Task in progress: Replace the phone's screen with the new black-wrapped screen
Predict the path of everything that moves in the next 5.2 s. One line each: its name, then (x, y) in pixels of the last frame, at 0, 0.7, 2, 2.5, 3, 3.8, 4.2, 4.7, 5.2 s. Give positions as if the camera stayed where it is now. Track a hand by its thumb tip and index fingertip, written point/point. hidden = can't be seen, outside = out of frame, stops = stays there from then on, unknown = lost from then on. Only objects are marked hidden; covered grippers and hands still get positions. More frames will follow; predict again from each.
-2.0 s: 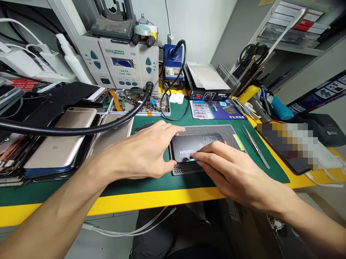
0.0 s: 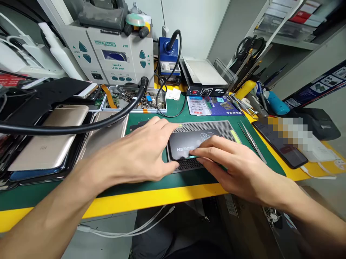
phone with black "MOBILE SCREEN" film: (195, 144) (198, 147) (200, 147) (193, 148) (196, 147) (254, 178) (249, 187) (240, 191) (235, 188)
small teal pry card: (191, 157) (197, 123) (191, 130) (234, 104) (235, 115) stops
left hand: (177, 162)/(182, 134) (169, 158)/(183, 145) (170, 158)/(174, 157) (171, 158)/(169, 150) (180, 158)/(182, 128) (243, 201)/(236, 147) (242, 218)/(247, 162) (221, 219)/(237, 175) (205, 210)/(217, 168)
right hand: (209, 160)/(193, 153) (207, 120)/(200, 122) (208, 130)/(201, 135) (238, 101)/(233, 106) (274, 116)/(249, 117) (237, 152)/(231, 167) (235, 156)/(226, 174) (227, 158)/(220, 182) (232, 159)/(220, 178)

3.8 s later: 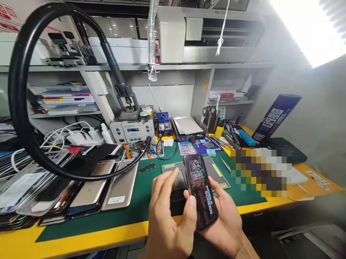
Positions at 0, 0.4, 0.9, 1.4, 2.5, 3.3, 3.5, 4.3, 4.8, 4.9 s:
phone with black "MOBILE SCREEN" film: (200, 191) (196, 196) (191, 199) (190, 198) (192, 194) (190, 190) stops
left hand: (188, 201)/(182, 173) (184, 207)/(185, 180) (177, 211)/(180, 185) (174, 211)/(176, 185) (176, 205)/(179, 180) (175, 202)/(179, 179) (176, 202)/(178, 179) (198, 173)/(177, 170) (192, 183)/(179, 169) (191, 183)/(179, 169)
right hand: (202, 179)/(188, 186) (200, 181)/(186, 190) (196, 184)/(180, 194) (197, 184)/(180, 192) (198, 182)/(180, 186) (198, 180)/(182, 185) (198, 179)/(182, 184) (198, 180)/(181, 176) (198, 180)/(183, 179) (198, 180)/(183, 180)

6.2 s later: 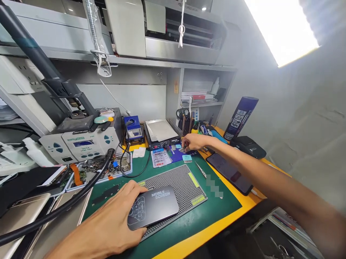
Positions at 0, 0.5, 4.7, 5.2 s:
thin metal pry blade: (183, 150) (186, 149) (166, 198) (166, 198)
left hand: (137, 221)/(148, 193) (134, 220)/(145, 186) unknown
right hand: (182, 149)/(181, 146) (183, 150)/(182, 147) (177, 202)/(167, 199) (175, 200)/(167, 199)

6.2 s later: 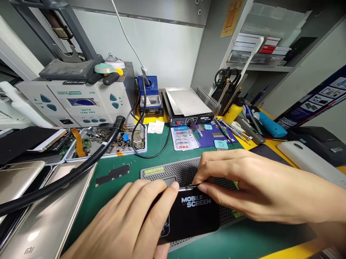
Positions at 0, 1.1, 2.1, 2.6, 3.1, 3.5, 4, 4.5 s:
phone with black "MOBILE SCREEN" film: (184, 214) (177, 222) (183, 211) (184, 210) (184, 210) (184, 209) (191, 221) (197, 211)
thin metal pry blade: (191, 187) (213, 240) (212, 236) (210, 234) (205, 235) (203, 237) (205, 235) (215, 230)
left hand: (158, 219)/(173, 188) (166, 237)/(167, 177) (181, 238)/(182, 187) (182, 238)/(181, 186) (181, 238)/(183, 187) (181, 236)/(183, 189) (195, 239)/(200, 211) (201, 244)/(205, 243)
right hand: (206, 191)/(204, 198) (222, 245)/(215, 244) (222, 241)/(218, 239) (220, 241)/(217, 235) (216, 240)/(218, 238) (216, 244)/(216, 236) (217, 242)/(217, 233) (232, 235)/(224, 232)

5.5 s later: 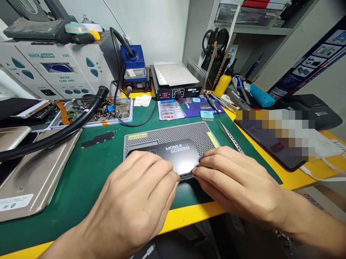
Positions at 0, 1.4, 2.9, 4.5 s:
phone with black "MOBILE SCREEN" film: (165, 158) (163, 162) (161, 161) (161, 166)
thin metal pry blade: (187, 176) (184, 180) (182, 181) (230, 225)
left hand: (174, 181)/(180, 181) (168, 188)/(174, 184) (155, 183)/(168, 161) (202, 240)/(213, 233)
right hand: (204, 178)/(197, 178) (200, 182)/(196, 179) (212, 184)/(205, 190) (231, 212)/(227, 230)

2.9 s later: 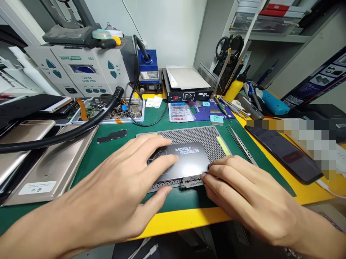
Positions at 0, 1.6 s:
thin metal pry blade: (192, 183) (242, 230)
left hand: (166, 182)/(180, 162) (213, 242)/(225, 236)
right hand: (223, 188)/(214, 195) (244, 217)/(238, 236)

